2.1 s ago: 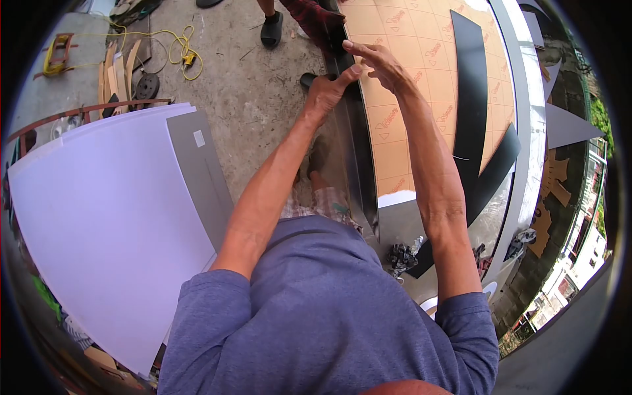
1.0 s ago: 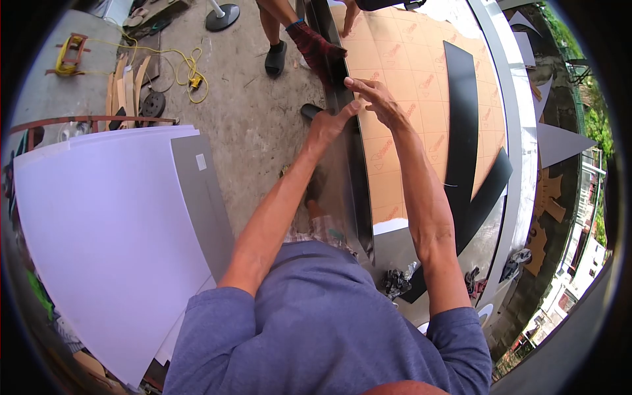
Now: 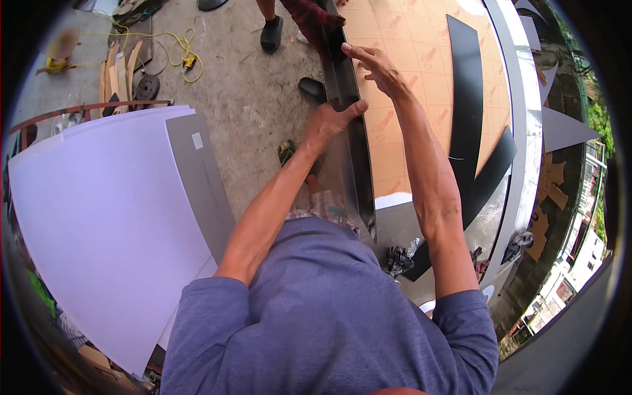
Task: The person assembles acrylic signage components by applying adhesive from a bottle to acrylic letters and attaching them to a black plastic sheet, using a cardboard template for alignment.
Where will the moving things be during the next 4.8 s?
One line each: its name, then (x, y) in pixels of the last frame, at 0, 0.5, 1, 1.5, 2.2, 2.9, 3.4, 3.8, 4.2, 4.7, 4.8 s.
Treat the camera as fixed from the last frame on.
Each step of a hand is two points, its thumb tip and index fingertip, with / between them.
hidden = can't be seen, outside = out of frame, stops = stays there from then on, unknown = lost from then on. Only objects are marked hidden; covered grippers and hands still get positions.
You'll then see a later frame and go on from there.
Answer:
small white glue bottle with thin nozzle: hidden hidden hidden (427, 148) (427, 148) (427, 148) (427, 148) (431, 147) (416, 136) (400, 102) (400, 102)
right hand: (347, 50)/(347, 51) (345, 54)/(347, 49) (348, 52)/(357, 48) (374, 87)/(371, 82) (349, 43)/(354, 50) (363, 51)/(362, 56) (413, 165)/(430, 162) (416, 146)/(423, 145) (398, 140)/(404, 134) (384, 107)/(388, 102) (382, 106)/(387, 101)

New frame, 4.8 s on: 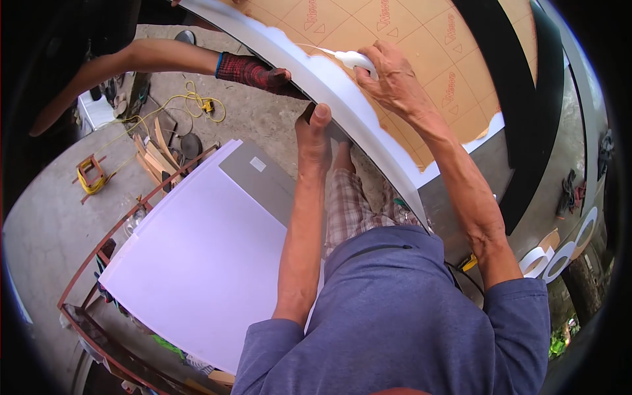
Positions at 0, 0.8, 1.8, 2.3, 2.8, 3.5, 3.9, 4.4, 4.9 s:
small white glue bottle with thin nozzle: (359, 62) (352, 61) (375, 84) (387, 97) (402, 113) (417, 136) (452, 110) (448, 94) (446, 110)
right hand: (360, 70)/(362, 59) (355, 68)/(359, 58) (377, 88)/(378, 78) (388, 101)/(390, 90) (401, 117)/(402, 105) (417, 139)/(418, 127) (450, 113)/(450, 97) (453, 98)/(461, 92) (308, 99)/(320, 57)

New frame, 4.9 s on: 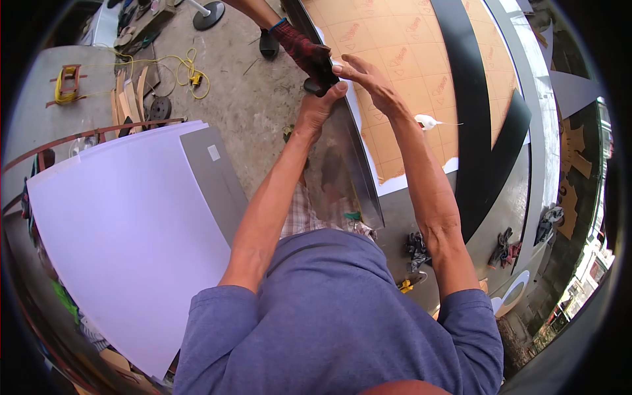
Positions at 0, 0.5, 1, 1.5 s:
right hand: (340, 71)/(348, 59) (332, 66)/(334, 69) stops

